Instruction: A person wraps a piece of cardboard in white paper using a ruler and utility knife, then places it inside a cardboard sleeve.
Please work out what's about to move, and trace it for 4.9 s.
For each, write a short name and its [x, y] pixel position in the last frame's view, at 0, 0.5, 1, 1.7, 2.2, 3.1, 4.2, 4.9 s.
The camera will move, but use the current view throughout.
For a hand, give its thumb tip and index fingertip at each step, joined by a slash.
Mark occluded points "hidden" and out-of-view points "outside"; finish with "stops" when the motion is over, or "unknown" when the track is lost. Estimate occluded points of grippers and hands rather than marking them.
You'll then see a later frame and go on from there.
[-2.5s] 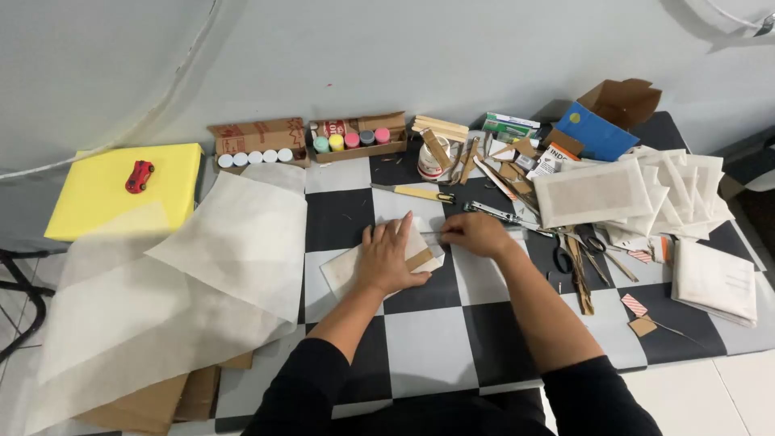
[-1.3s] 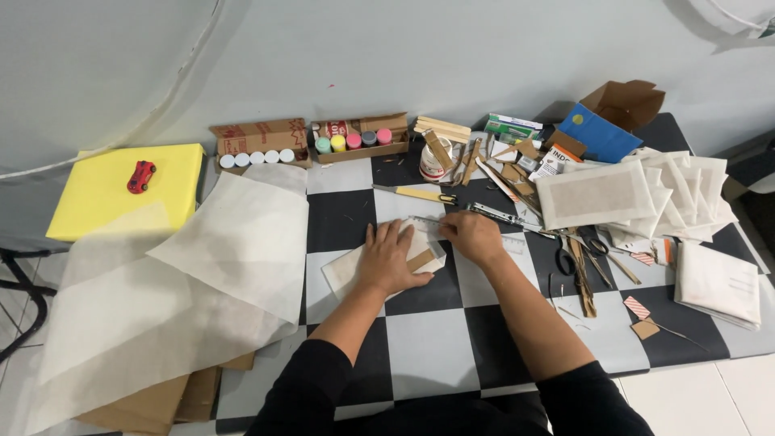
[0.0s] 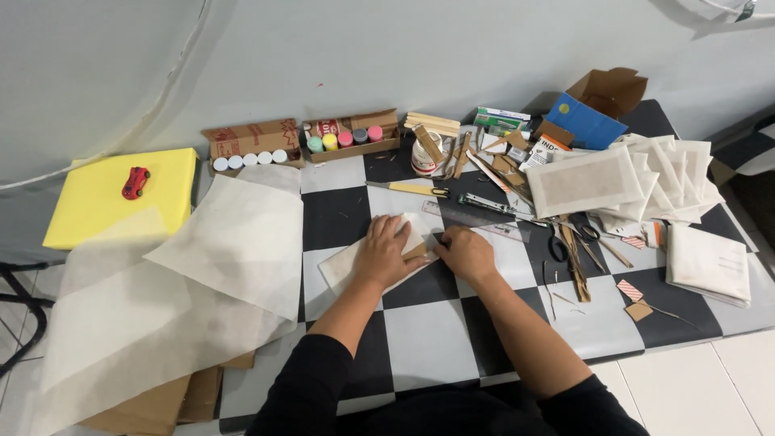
left hand: [428, 261]/[409, 226] [429, 261]/[408, 226] [426, 260]/[409, 225] [428, 260]/[417, 231] [428, 261]/[419, 239] [427, 262]/[421, 243] stops
right hand: [439, 249]/[444, 243] [433, 245]/[439, 239] [426, 248]/[434, 236] [431, 250]/[423, 236] [435, 251]/[437, 239] [442, 253]/[440, 247] [430, 226]/[419, 223] [422, 224]/[408, 224]

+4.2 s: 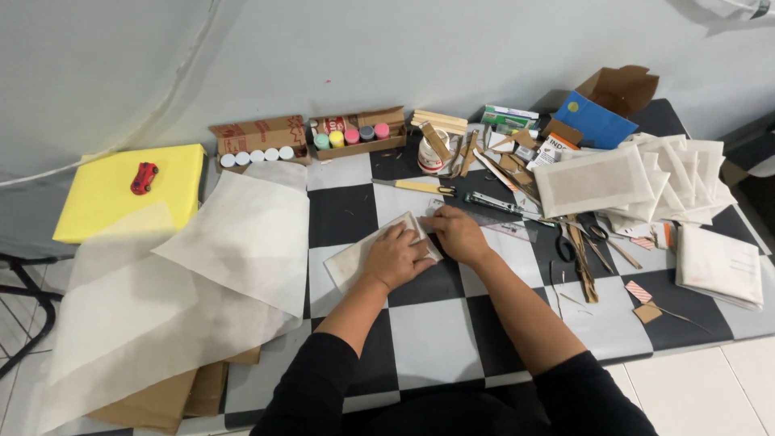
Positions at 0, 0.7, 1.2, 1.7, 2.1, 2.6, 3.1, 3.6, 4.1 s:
long green and silver stapler: [510, 208] [510, 208] [510, 208] [489, 209] [458, 214] [458, 210] [450, 207] [441, 197] [447, 212]
right hand: [436, 225]/[425, 222] [428, 224]/[413, 224] [420, 238]/[407, 224] [461, 211]/[463, 200] [429, 221]/[422, 204] [429, 216]/[412, 200] [421, 219]/[415, 207] [415, 218]/[408, 207] [419, 220]/[414, 208]

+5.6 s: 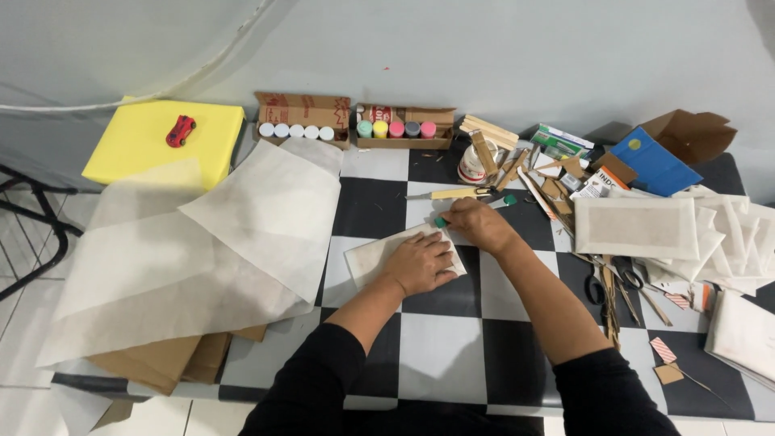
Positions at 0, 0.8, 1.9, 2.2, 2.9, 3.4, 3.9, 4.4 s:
cardboard wrapped in white paper: [404, 260] [405, 260] [403, 258] [400, 256] [405, 244] [399, 271] [407, 275] [404, 268]
long green and silver stapler: [476, 211] [478, 210] [494, 250] [495, 250] [531, 236] stops
left hand: [456, 274]/[454, 257] [457, 272]/[452, 258] [450, 266]/[452, 257] [452, 265]/[453, 257] [438, 278]/[446, 275] [395, 267]/[370, 242] [422, 307]/[419, 255] [425, 272]/[416, 240]
right hand: [447, 228]/[442, 218] [451, 227]/[445, 215] [466, 269]/[465, 266] [462, 268]/[465, 267] [460, 236]/[451, 227] [413, 346]/[405, 332] [438, 315]/[428, 291] [444, 275]/[440, 273]

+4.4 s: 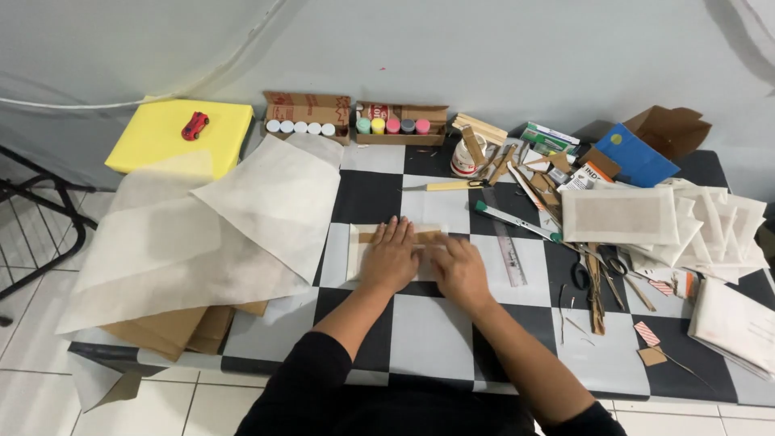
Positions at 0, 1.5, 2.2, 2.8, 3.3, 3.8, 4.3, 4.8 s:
cardboard wrapped in white paper: [398, 252] [410, 251] [410, 249] [411, 251] [411, 250] [413, 250] [416, 254] [405, 241]
left hand: [418, 256]/[411, 227] [435, 255]/[425, 230] [422, 249]/[424, 226] [403, 243]/[395, 225] [433, 242]/[429, 229] [434, 241]/[438, 233] [460, 259]/[459, 235] [447, 248]/[449, 227]
right hand: [435, 259]/[432, 257] [436, 244]/[434, 223] [424, 244]/[423, 225] [425, 254]/[433, 235] [429, 247]/[434, 237] [447, 247]/[459, 232] [459, 250]/[460, 236] [506, 242]/[506, 225]

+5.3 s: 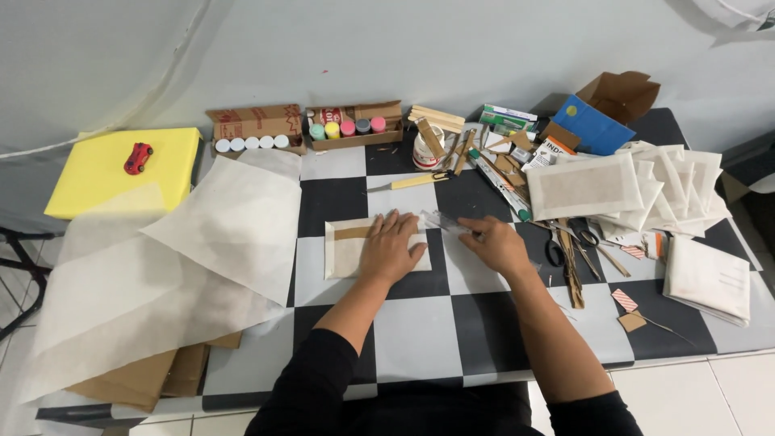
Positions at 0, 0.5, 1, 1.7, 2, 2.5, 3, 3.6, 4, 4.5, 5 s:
clear plastic ruler: [476, 239] [476, 232] [477, 232] [467, 250] [466, 253] [480, 241] [469, 245] [479, 235] [476, 243] [487, 262] [486, 257]
left hand: [425, 244]/[415, 218] [422, 243]/[416, 208] [411, 235]/[404, 203] [415, 264]/[397, 222] [421, 286]/[405, 226] [423, 276]/[404, 225] [421, 275]/[403, 225] [423, 272]/[403, 224] [418, 255]/[403, 223] [418, 241]/[405, 215] [432, 275]/[416, 222]
right hand: [468, 236]/[461, 223] [461, 231]/[455, 219] [456, 232]/[452, 222] [444, 248]/[444, 234] [441, 248]/[442, 236] [465, 239]/[463, 225] [445, 239]/[441, 229] [463, 234]/[459, 221] [451, 244]/[450, 228] [461, 265]/[458, 258] [461, 256]/[458, 243]

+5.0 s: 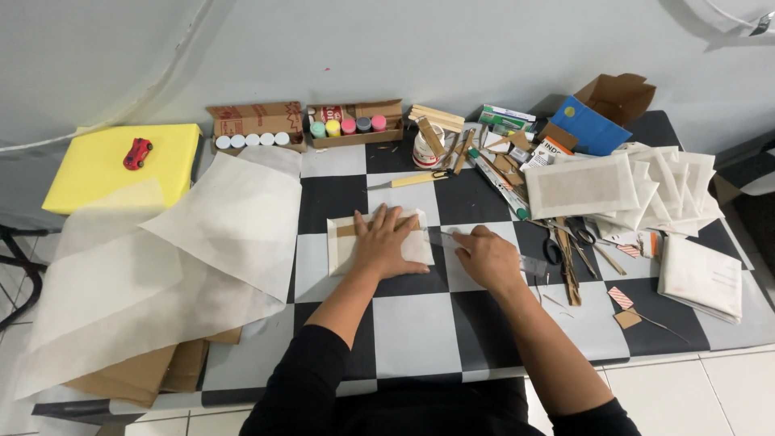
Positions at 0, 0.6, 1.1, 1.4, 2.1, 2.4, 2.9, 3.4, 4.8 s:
clear plastic ruler: [486, 252] [480, 232] [482, 237] [482, 235] [481, 238] [483, 246] [483, 253] [483, 253] [482, 227]
left hand: [431, 270]/[416, 217] [401, 244]/[420, 226] [403, 248]/[419, 228] [416, 270]/[412, 205] [418, 277]/[422, 225] [418, 277]/[422, 226] [420, 258]/[421, 226] [422, 258]/[422, 226] [399, 235]/[403, 225]
right hand: [460, 251]/[457, 239] [459, 241]/[453, 231] [460, 249]/[453, 237] [463, 242]/[454, 234] [447, 252]/[438, 242] [462, 260]/[452, 250] [461, 261]/[455, 250] [459, 263]/[449, 253] [427, 239]/[416, 240]

